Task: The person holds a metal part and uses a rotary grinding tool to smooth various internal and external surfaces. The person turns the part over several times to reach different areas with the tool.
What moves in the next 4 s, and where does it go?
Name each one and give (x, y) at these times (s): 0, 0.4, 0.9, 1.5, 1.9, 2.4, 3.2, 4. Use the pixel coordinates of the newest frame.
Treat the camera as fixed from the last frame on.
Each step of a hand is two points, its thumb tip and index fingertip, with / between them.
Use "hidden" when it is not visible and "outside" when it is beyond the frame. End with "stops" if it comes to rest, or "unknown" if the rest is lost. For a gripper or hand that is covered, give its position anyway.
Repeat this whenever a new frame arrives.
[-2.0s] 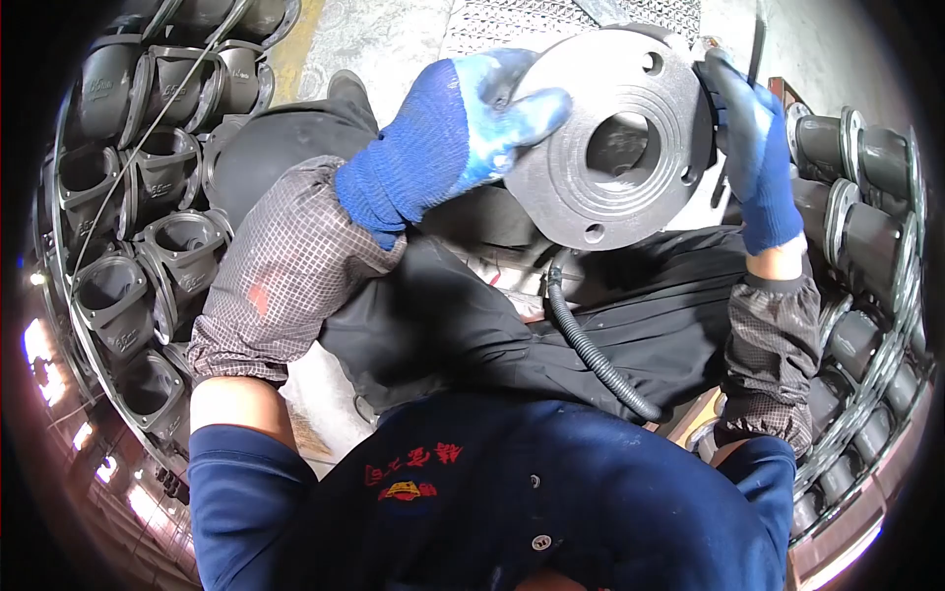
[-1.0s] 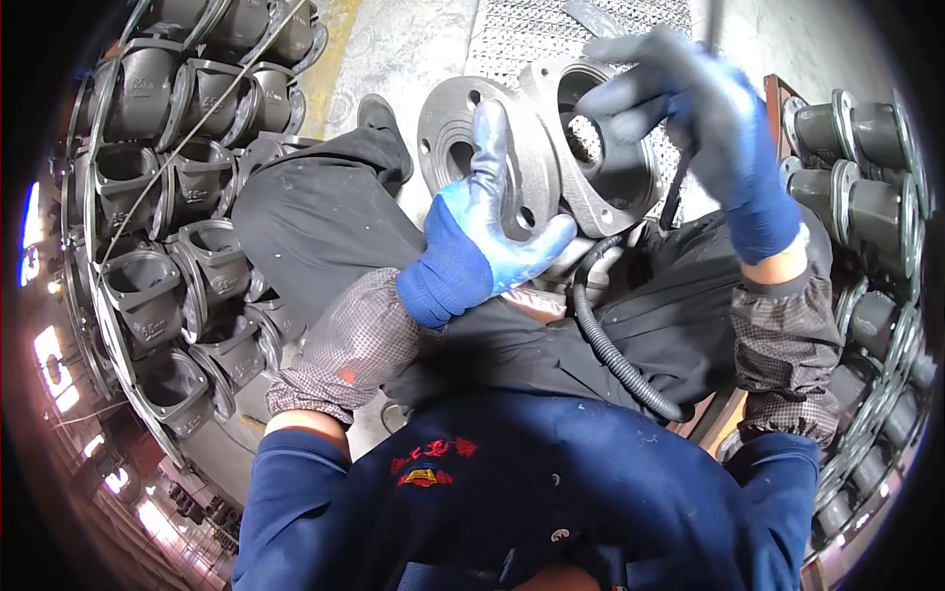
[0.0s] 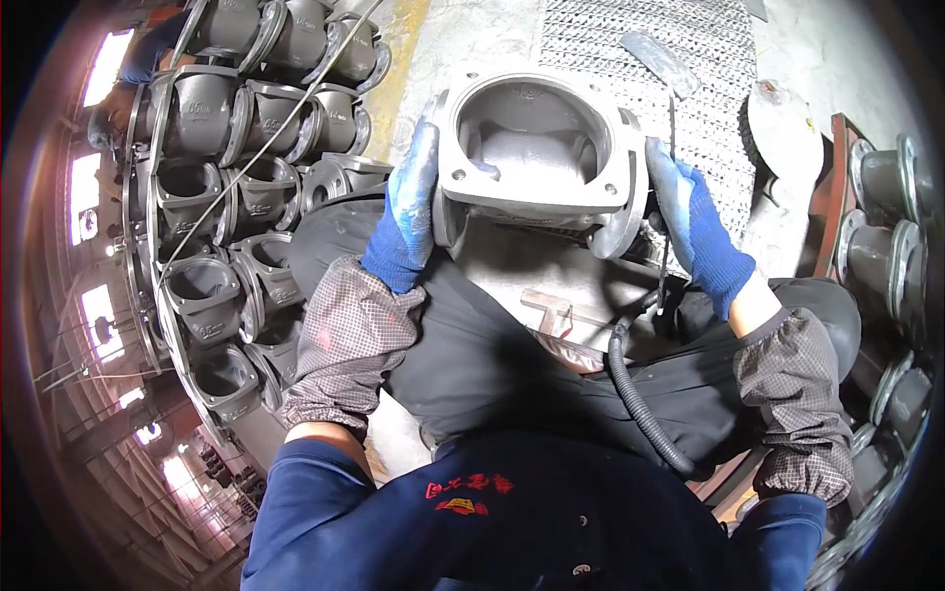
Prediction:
grey flanged cast-iron valve body: (537, 165) (551, 183) (565, 201) (570, 204) (568, 204) (568, 205) (570, 208) (546, 206)
long thin metal scraping tool: (669, 199) (682, 237) (688, 186) (691, 131) (700, 127) (699, 124) hidden (727, 206)
left hand: (428, 132)/(467, 115) (472, 149)/(481, 113) (502, 116)/(522, 103) (492, 148)/(502, 108) (498, 153)/(510, 105) (499, 152)/(512, 106) (508, 159)/(525, 107) (453, 152)/(469, 139)
right hand: (655, 135)/(626, 159) (677, 163)/(652, 210) (717, 139)/(704, 130) (660, 124)/(625, 108) (664, 117)/(627, 109) (667, 112)/(626, 106) (601, 127)/(630, 75) (691, 168)/(680, 171)

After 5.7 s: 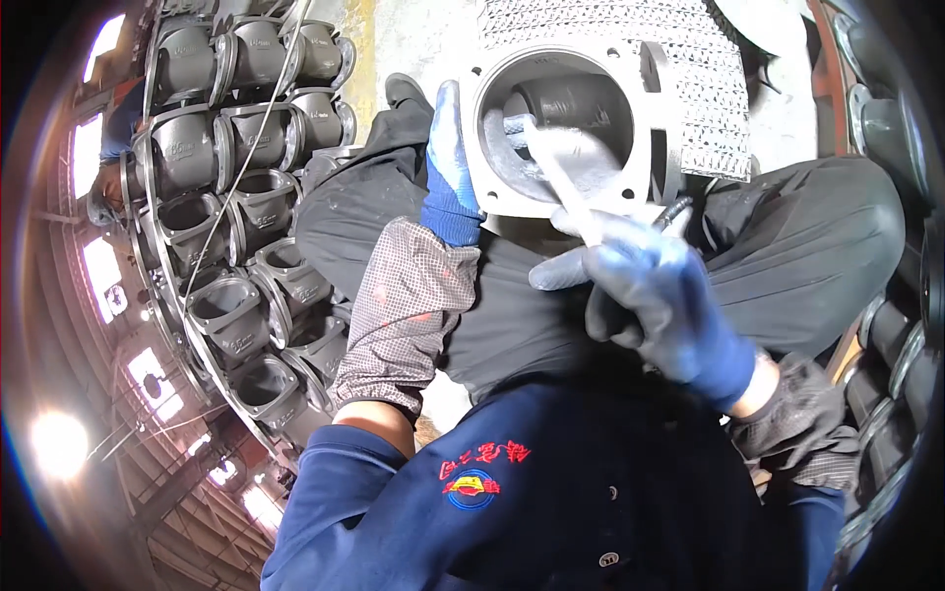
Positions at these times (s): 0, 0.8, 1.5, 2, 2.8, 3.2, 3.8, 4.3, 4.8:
long thin metal scraping tool: (598, 244) (552, 268) (569, 263) (554, 279) (553, 271) (545, 262) (576, 262) stops
left hand: (451, 89)/(500, 71) (452, 100)/(498, 90) (454, 101)/(503, 93) (449, 98)/(488, 83) (453, 101)/(495, 89) stops
right hand: (642, 246)/(601, 216) (510, 245)/(502, 244) (545, 201)/(525, 201) (503, 215)/(514, 184) (514, 216)/(505, 200) (510, 221)/(509, 192) (545, 232)/(549, 227) (531, 215)/(542, 196) (533, 217)/(545, 196)

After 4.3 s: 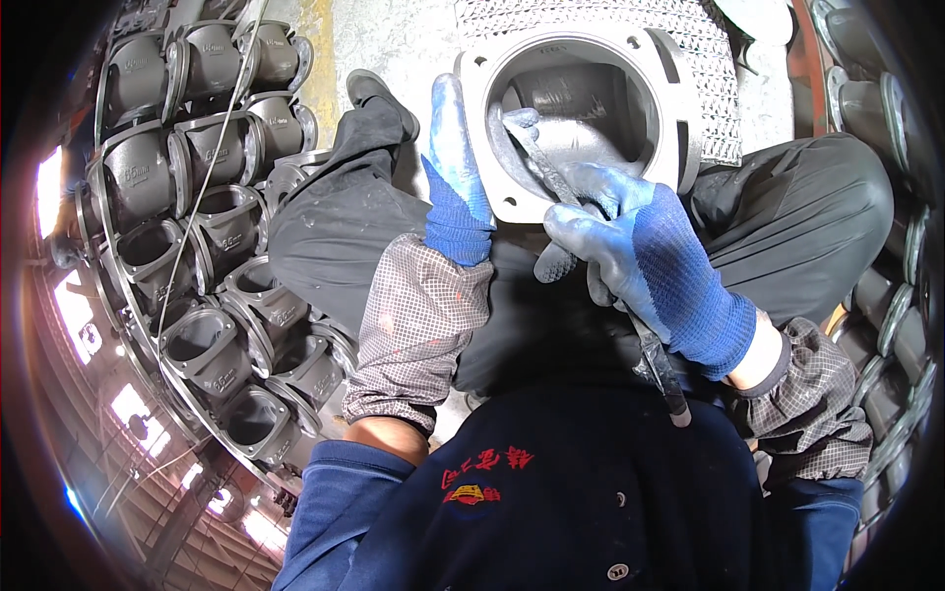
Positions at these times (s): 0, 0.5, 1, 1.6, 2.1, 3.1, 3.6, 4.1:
grey flanged cast-iron valve body: (576, 121) (577, 122) (577, 122) (585, 125) (526, 119) (553, 87) (551, 44) (573, 41)
long thin metal scraping tool: (605, 259) (605, 263) (597, 278) (760, 121) (716, 113) (672, 82) (670, 49) (696, 72)
left hand: (437, 90)/(491, 75) (448, 95)/(491, 77) (449, 88)/(494, 76) (506, 97)/(417, 42) (452, 97)/(414, 66) (466, 98)/(464, 77) (418, 10)/(459, 3) outside
right hand: (557, 218)/(553, 193) (556, 219)/(555, 192) (544, 231)/(529, 179) (749, 27)/outside (710, 44)/(686, 13) (661, 58)/(649, 46) (658, 10)/(638, 7) (701, 24)/(679, 26)

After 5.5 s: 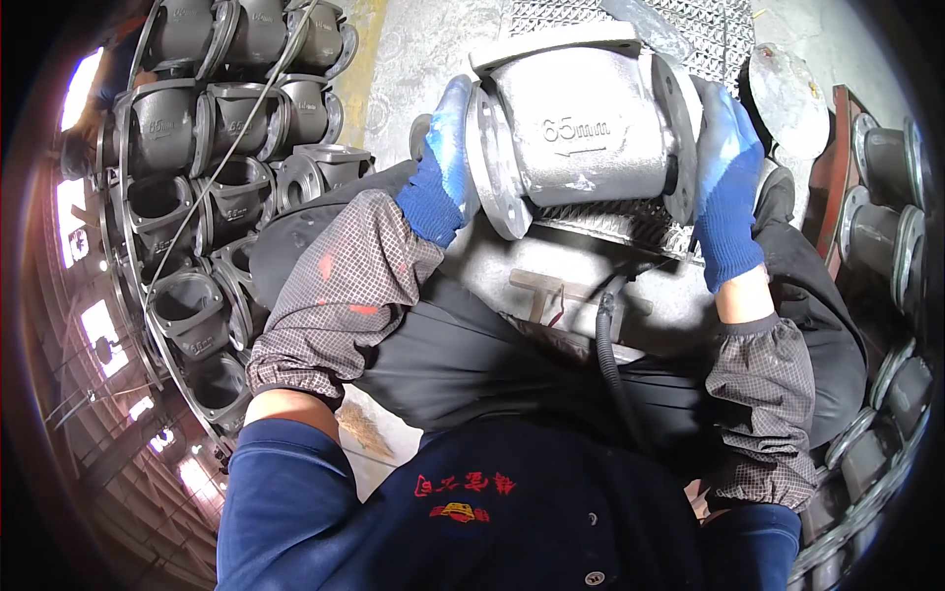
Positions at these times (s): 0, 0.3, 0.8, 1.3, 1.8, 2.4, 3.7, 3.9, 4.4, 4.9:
grey flanged cast-iron valve body: (579, 130) (579, 132) (581, 92) (566, 144) (565, 143) (569, 134) (558, 116) (555, 101) (566, 83) (615, 103)
long thin metal scraping tool: (716, 155) (713, 148) (708, 124) (675, 182) (679, 174) (661, 180) (679, 108) (678, 102) (693, 121) (789, 162)
left hand: (462, 75)/(504, 88) (459, 76)/(501, 89) (452, 45)/(505, 51) (462, 85)/(491, 65) (484, 86)/(490, 53) (492, 111)/(483, 48) (446, 12)/outside (478, 32)/outside outside (644, 65)/outside
right hand: (713, 101)/(697, 82) (705, 109)/(702, 83) (696, 103)/(695, 70) (667, 136)/(659, 121) (686, 103)/(655, 99) (687, 139)/(660, 120) (645, 63)/(648, 41) (657, 52)/(653, 41) (679, 86)/(675, 73) (798, 99)/(757, 87)

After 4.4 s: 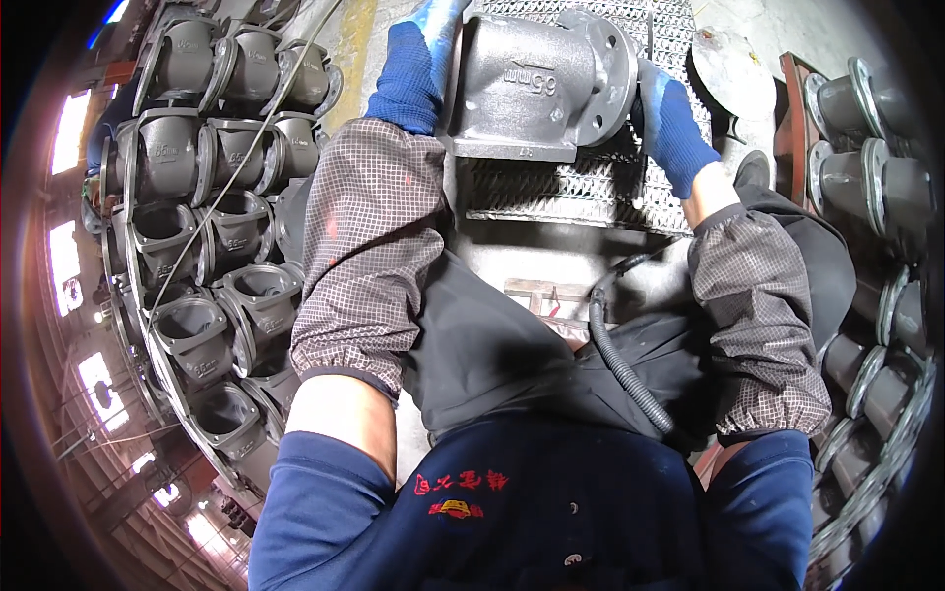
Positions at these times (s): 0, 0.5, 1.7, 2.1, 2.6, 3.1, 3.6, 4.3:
grey flanged cast-iron valve body: (532, 89) (573, 94) (536, 129) (533, 133) (570, 126) (561, 122) (545, 144) (540, 123)
long thin metal scraping tool: (647, 106) (731, 113) (646, 106) (662, 122) (681, 143) (666, 146) (641, 183) (642, 157)
left hand: outside (590, 57)/outside (419, 65)/(472, 76) (492, 64)/(531, 79) (478, 74)/(510, 71) (473, 68)/(504, 75) (497, 128)/(483, 78) (476, 97)/(465, 58)
right hand: (629, 78)/(624, 68) (725, 56)/(691, 58) (634, 69)/(621, 77) (646, 104)/(639, 74) (674, 114)/(672, 94) (654, 108)/(635, 110) (653, 141)/(626, 136) (649, 103)/(623, 103)

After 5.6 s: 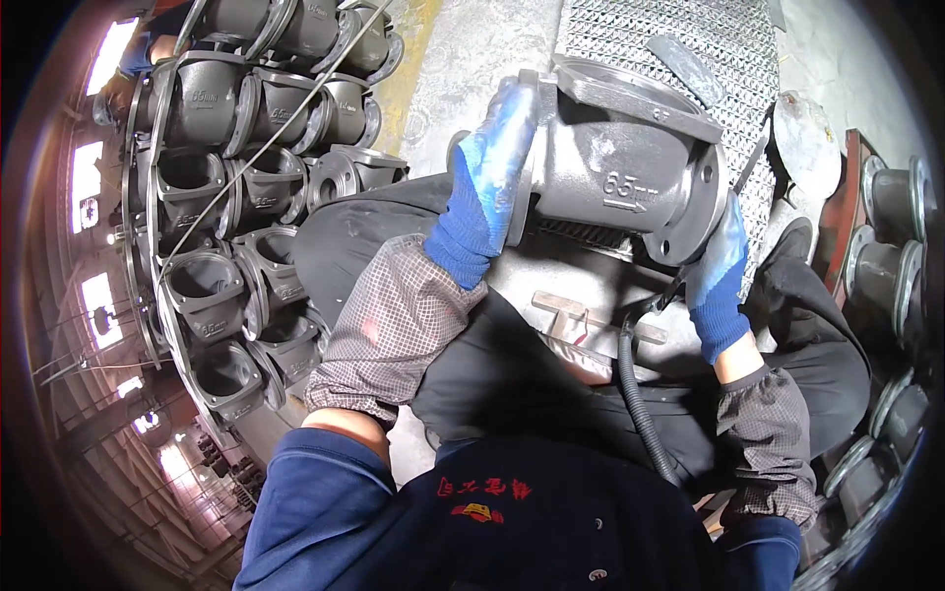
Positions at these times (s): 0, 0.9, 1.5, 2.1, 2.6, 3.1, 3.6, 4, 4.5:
grey flanged cast-iron valve body: (617, 160) (625, 160) (647, 177) (666, 173) (646, 168) (630, 160) (624, 154) (623, 180) (644, 184)
long thin metal scraping tool: (723, 207) (721, 208) (757, 218) (759, 225) (748, 202) (738, 186) (739, 165) (738, 179) (737, 162)
left hand: (528, 136)/(539, 89) (548, 88)/(562, 75) (559, 76)/(585, 65) (586, 86)/(606, 80) (593, 92)/(584, 51) (553, 127)/(558, 87) (525, 84)/(548, 88) (544, 71)/(578, 93) (674, 102)/(697, 70)
right hand: (721, 204)/(713, 183) (736, 160)/(703, 150) (755, 162)/(727, 149) (739, 192)/(737, 161) (752, 144)/(728, 132) (735, 152)/(718, 134) (731, 138)/(716, 125) (735, 123)/(713, 123) (739, 127)/(726, 116)

